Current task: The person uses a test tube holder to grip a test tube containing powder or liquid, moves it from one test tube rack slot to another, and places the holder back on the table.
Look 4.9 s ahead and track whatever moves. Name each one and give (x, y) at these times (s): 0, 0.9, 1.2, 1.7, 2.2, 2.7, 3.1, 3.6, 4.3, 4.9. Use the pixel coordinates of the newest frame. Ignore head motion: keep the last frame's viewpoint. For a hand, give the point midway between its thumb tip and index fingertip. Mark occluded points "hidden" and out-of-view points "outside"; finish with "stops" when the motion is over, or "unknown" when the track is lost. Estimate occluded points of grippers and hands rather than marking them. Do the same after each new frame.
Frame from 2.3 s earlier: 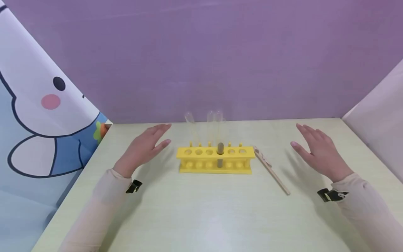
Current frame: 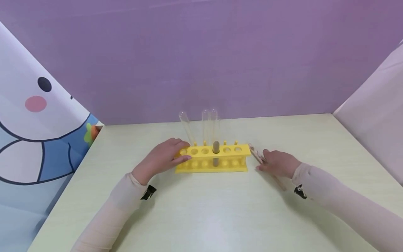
wooden test tube holder: (266, 167) (266, 165) (265, 165) (265, 162) (266, 153) (270, 142) (273, 137) (272, 133) (260, 126) (251, 121)
right hand: (260, 166) (263, 166) (263, 166) (263, 164) (266, 157) (269, 147) (273, 141) (272, 140) (265, 135) (259, 131)

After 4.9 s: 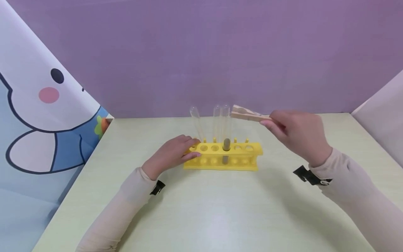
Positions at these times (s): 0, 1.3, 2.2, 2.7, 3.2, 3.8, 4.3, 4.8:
wooden test tube holder: (268, 119) (256, 119) (253, 126) (251, 131) (250, 134) (249, 138) stops
right hand: (275, 130) (261, 129) (257, 135) (255, 140) (253, 143) (251, 146) stops

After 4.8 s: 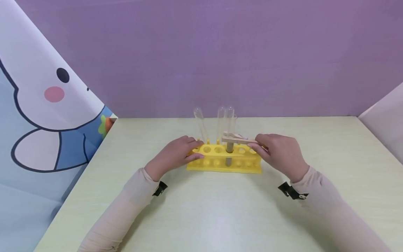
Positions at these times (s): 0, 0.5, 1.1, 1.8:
wooden test tube holder: (253, 141) (253, 141) (255, 139) (265, 132)
glass test tube with gray powder: (230, 141) (232, 141) (232, 139) (239, 128)
right hand: (257, 151) (255, 149) (256, 143) (266, 134)

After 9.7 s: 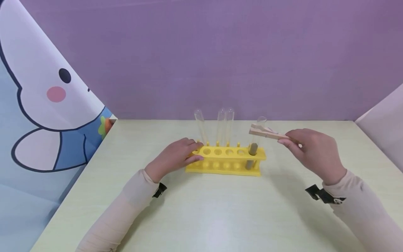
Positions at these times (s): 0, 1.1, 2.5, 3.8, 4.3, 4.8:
wooden test tube holder: (283, 137) (300, 124) (301, 150) (288, 170) (286, 173) hidden
right hand: (282, 143) (298, 130) (299, 153) (288, 175) (284, 178) unknown

